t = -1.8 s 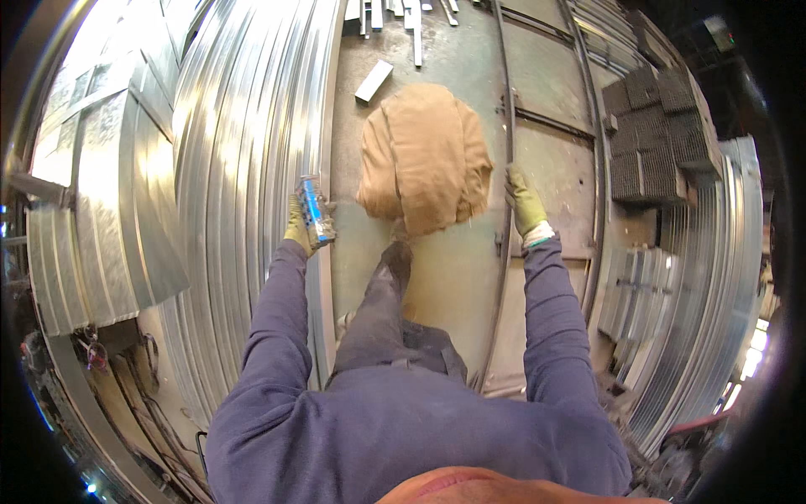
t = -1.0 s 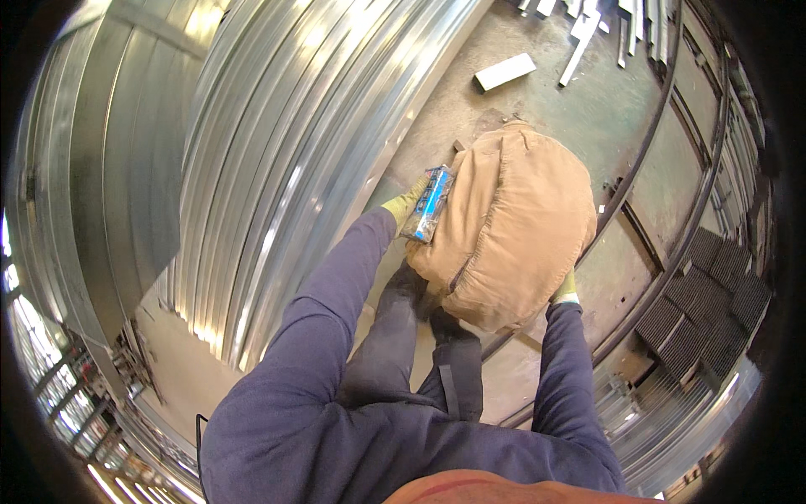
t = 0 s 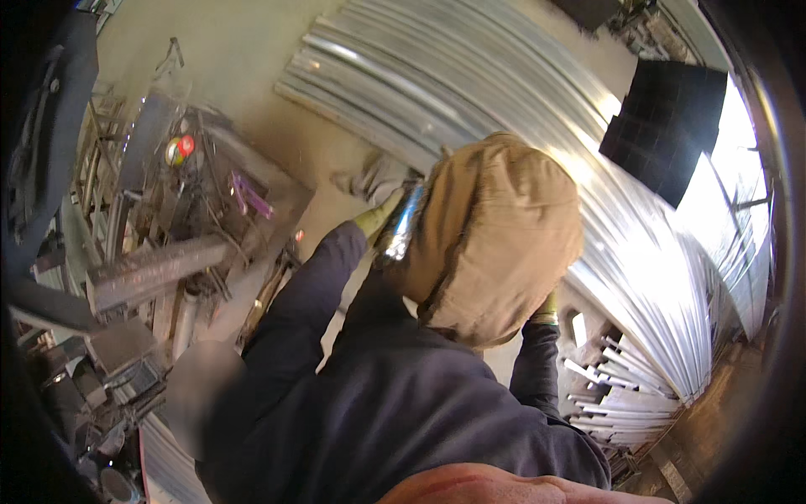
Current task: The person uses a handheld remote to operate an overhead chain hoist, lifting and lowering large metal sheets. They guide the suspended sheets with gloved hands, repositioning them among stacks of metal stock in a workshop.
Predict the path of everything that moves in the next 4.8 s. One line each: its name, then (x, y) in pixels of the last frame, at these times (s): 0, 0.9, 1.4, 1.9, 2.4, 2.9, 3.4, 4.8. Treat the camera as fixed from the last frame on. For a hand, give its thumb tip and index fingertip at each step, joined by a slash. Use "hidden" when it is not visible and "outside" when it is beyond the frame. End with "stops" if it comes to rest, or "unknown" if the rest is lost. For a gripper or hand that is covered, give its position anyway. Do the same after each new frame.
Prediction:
wooden stool with tan cloth cushion: (494, 239) outside outside (252, 27) (252, 12) hidden hidden hidden
blue hoist remote control: (403, 222) (298, 5) (220, 32) (256, 7) outside outside outside (518, 38)
bundle of galvanized square steel tubes: (699, 164) (699, 164) (699, 164) (699, 164) (699, 164) (699, 164) (699, 164) (741, 169)
left hand: (395, 194)/(404, 202) outside/(288, 5) (218, 21)/(226, 26) (210, 70)/(207, 60) (252, 18)/(244, 17) outside outside unknown
right hand: (555, 275)/(534, 262) outside outside outside outside outside outside (549, 66)/(553, 59)

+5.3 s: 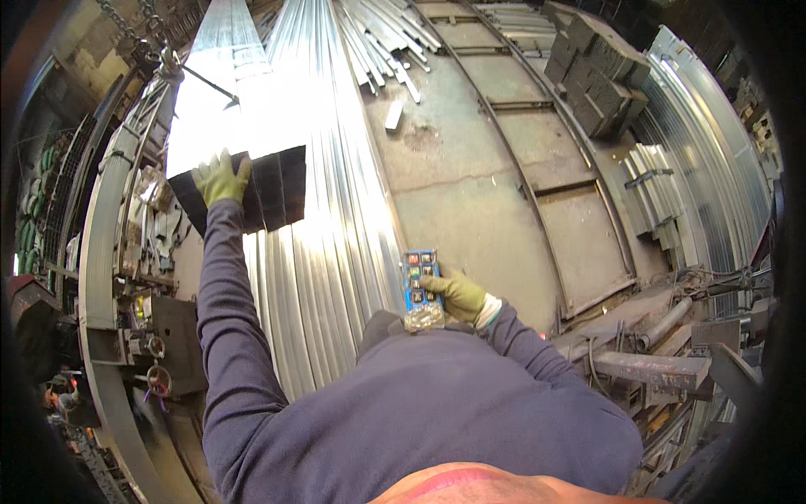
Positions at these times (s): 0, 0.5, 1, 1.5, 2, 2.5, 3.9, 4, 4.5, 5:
blue hoist remote control: (422, 287) (408, 280) (406, 283) (417, 272) (444, 257) (433, 269) (504, 292) (504, 290) (483, 335) (443, 372)
bundle of galvanized square steel tubes: (233, 120) (241, 125) (242, 143) (237, 171) (225, 185) (217, 184) (210, 187) (210, 189) (227, 199) (257, 203)
left hand: (249, 160)/(221, 150) (235, 182)/(216, 165) (236, 223)/(214, 197) (215, 268)/(206, 235) (192, 281)/(186, 246) (174, 269)/(172, 236) (158, 248)/(152, 211) (162, 249)/(153, 212) (184, 298)/(188, 259) (216, 317)/(210, 275)
right hand: (422, 279)/(411, 263) (410, 272)/(399, 261) (406, 276)/(398, 263) (416, 265)/(406, 256) (445, 248)/(430, 242) (431, 258)/(417, 252) (510, 280)/(494, 269) (511, 278)/(494, 269) (482, 338)/(466, 316) (438, 381)/(427, 351)

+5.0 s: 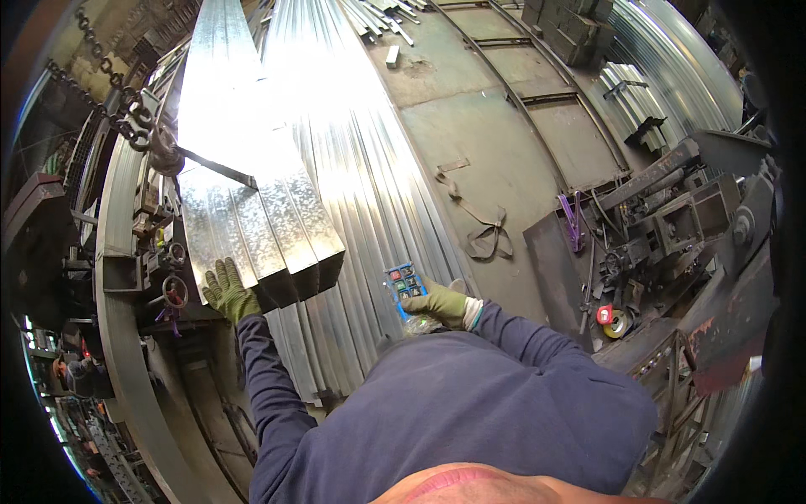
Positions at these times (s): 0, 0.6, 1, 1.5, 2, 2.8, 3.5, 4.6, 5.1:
blue hoist remote control: (408, 296) (403, 316) (420, 317) (445, 305) (462, 293) (509, 259) (515, 261) (510, 317) (523, 315)
bundle of galvanized square steel tubes: (249, 183) (250, 163) (267, 137) (315, 84) (377, 71) (450, 93) (451, 81) (443, 80) (464, 78)
left hand: (236, 287)/(225, 256) (232, 257)/(229, 229) (243, 209)/(243, 182) (296, 145)/(300, 121) (380, 138)/(384, 115) (425, 155)/(440, 139) (457, 164)/(466, 147) (491, 141)/(505, 130) (513, 144)/(524, 133)
right hand: (402, 303)/(396, 281) (395, 324)/(392, 301) (413, 324)/(410, 302) (441, 312)/(437, 293) (457, 295)/(455, 284) (507, 257)/(503, 244) (513, 262)/(506, 248) (511, 317)/(506, 308) (523, 316)/(524, 298)

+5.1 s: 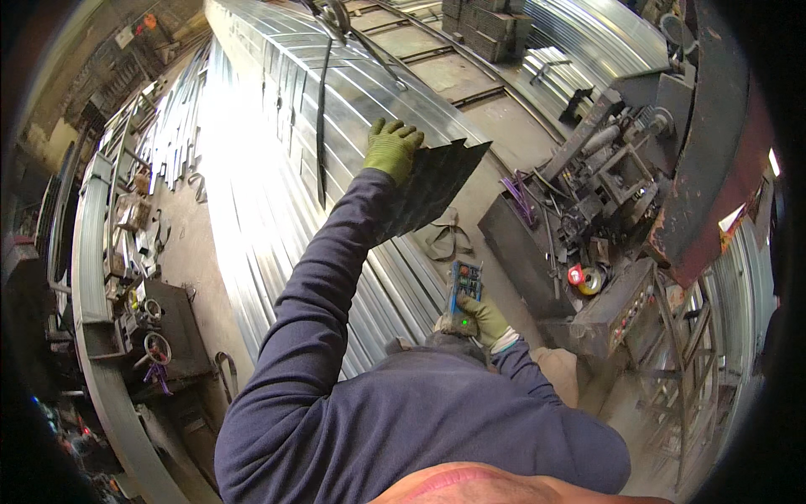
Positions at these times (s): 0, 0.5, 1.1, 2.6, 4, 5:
blue hoist remote control: (462, 296) (459, 300) (483, 282) (483, 243) (436, 189) (391, 160)
bundle of galvanized square steel tubes: (359, 101) (350, 108) (361, 108) (384, 82) (300, 68) (308, 95)
left hand: (412, 146)/(421, 134) (412, 141)/(419, 132) (425, 134)/(436, 128) (401, 103)/(411, 95) (272, 92)/(280, 86) (296, 139)/(303, 128)
right hand: (460, 296)/(460, 282) (454, 298)/(456, 283) (474, 279)/(486, 264) (485, 242)/(481, 232) (446, 174)/(434, 181) (399, 144)/(390, 154)

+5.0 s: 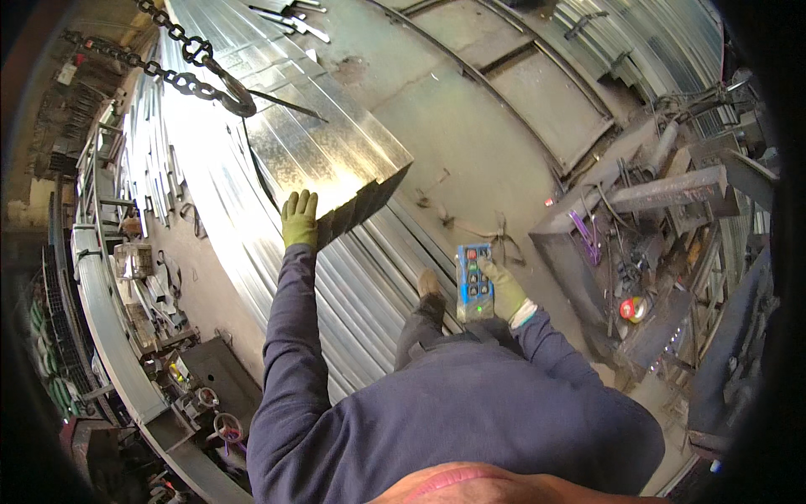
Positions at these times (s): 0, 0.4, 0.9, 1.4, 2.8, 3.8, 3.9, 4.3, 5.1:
blue hoist remote control: (475, 281) (494, 298) (523, 310) (542, 319) (535, 313) (507, 289) (500, 285) (489, 282) (446, 266)
bundle of galvanized square steel tubes: (302, 126) (328, 137) (360, 130) (389, 134) (383, 156) (371, 157) (365, 156) (365, 156) (377, 161)
hoist chain with hook: (227, 91) (227, 91) (227, 91) (227, 91) (227, 91) (227, 91) (227, 91) (227, 91) (312, 148)
left hand: (309, 213)/(313, 193) (350, 222)/(341, 200) (397, 224)/(396, 200) (430, 212)/(432, 189) (400, 242)/(402, 226) (402, 259)/(394, 248) (394, 276)/(384, 268) (384, 242)/(370, 227) (301, 140)/(301, 140)
right hand: (485, 259)/(468, 261) (504, 277)/(488, 281) (536, 291)/(519, 295) (557, 301)/(540, 302) (547, 296)/(531, 299) (511, 272)/(498, 274) (504, 266)/(492, 269) (491, 260)/(476, 265) (460, 237)/(442, 250)

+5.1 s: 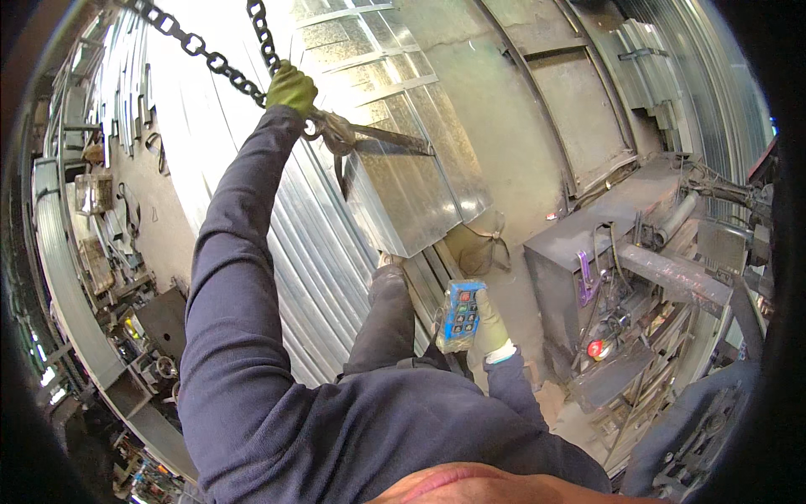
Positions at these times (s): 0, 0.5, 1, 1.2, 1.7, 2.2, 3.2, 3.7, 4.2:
blue hoist remote control: (461, 315) (466, 325) (477, 332) (486, 343) (504, 363) (514, 365) (504, 356) (503, 352) (511, 344)
bundle of galvanized square steel tubes: (390, 139) (390, 140) (391, 126) (409, 125) (417, 119) (388, 98) (345, 116) (337, 115) (339, 128)
hoist chain with hook: (321, 126) (302, 142) (338, 116) (357, 99) (368, 76) (299, 56) (228, 82) (216, 67) (201, 60)
left hand: (304, 100)/(302, 100) (289, 125)/(283, 127) (331, 80)/(328, 86) (355, 52)/(352, 56) (382, 28)/outside outside/(233, 12) (172, 36)/(161, 46) (174, 8)/(167, 12) outside
right hand: (486, 290)/(458, 291) (487, 304)/(469, 305) (501, 310)/(481, 307) (511, 323)/(490, 319) (532, 344)/(504, 341) (544, 344)/(512, 345) (531, 334)/(500, 332) (527, 332)/(502, 329) (525, 337)/(510, 327)

